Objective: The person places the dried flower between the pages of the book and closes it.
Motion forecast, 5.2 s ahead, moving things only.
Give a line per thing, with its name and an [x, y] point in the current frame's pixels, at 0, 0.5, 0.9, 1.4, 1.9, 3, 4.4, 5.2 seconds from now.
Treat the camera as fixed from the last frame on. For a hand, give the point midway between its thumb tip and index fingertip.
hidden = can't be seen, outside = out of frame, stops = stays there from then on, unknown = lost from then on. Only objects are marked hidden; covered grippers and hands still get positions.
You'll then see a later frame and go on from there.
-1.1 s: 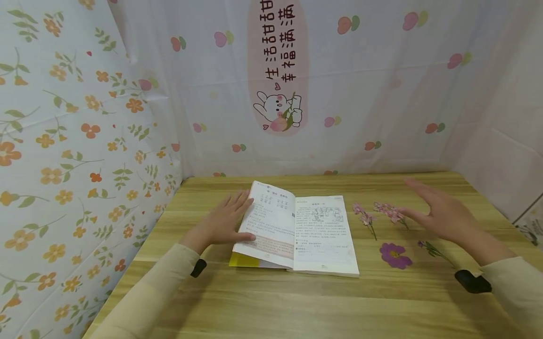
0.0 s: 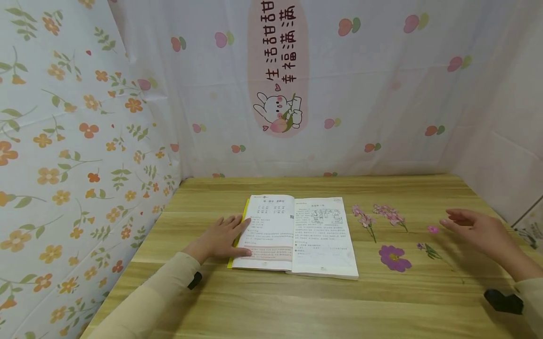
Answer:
small round pink dried flower: [433, 230] [433, 230] [433, 230] [432, 227] [432, 228] [382, 217] [300, 237] [300, 236]
right hand: [450, 217] [453, 220] [452, 224] [437, 225] [435, 228] [383, 216] [302, 235] [330, 199]

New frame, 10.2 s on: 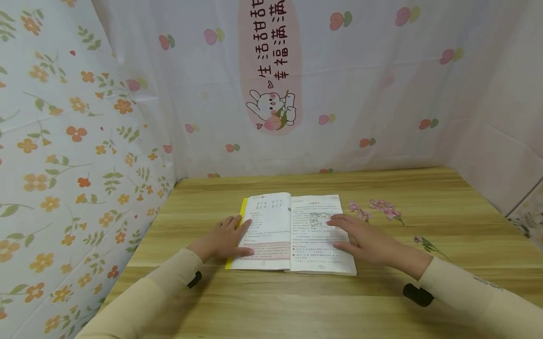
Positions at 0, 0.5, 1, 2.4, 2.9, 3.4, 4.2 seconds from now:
tiny purple dried flower with long leafy stem: [428, 245] [428, 245] [428, 245] [426, 245] [417, 233] [387, 221] [320, 219]
right hand: [332, 236] [409, 226] [433, 234] [429, 246] [418, 232] [387, 218] [324, 217]

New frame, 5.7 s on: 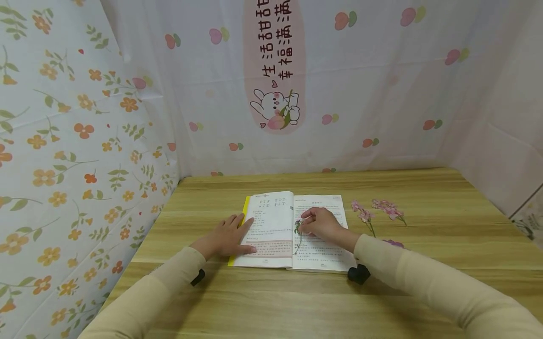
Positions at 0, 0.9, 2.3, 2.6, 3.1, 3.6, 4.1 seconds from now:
right hand: [304, 225] [330, 198] [329, 189] [336, 182] [335, 190] unknown

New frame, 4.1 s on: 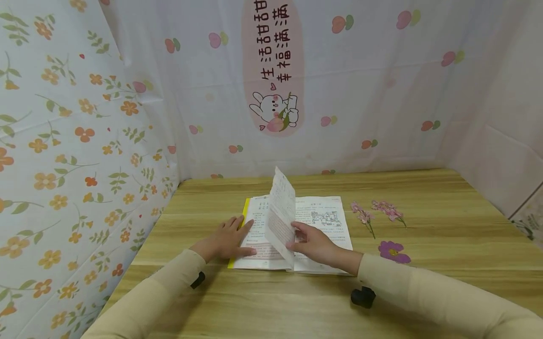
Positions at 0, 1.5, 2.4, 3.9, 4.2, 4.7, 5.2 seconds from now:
left hand: [257, 237] [249, 226] [260, 238] stops
right hand: [291, 234] [277, 252] [276, 255] [359, 206] [383, 199] [400, 207] [398, 209]

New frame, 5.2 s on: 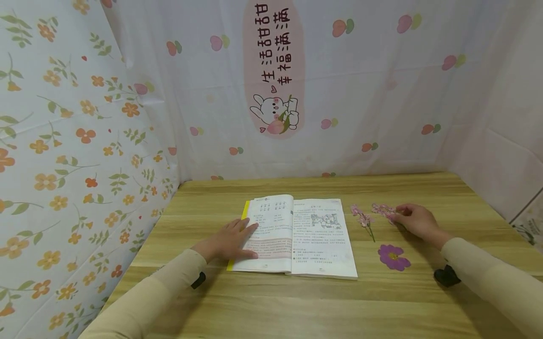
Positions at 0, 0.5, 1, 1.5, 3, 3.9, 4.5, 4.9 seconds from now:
bushy pink dried flower sprig: [387, 213] [386, 213] [386, 213] [383, 206] [309, 218] [304, 227] stops
right hand: [398, 212] [395, 213] [398, 218] [396, 208] [315, 226] [307, 233] [313, 231] [326, 219]

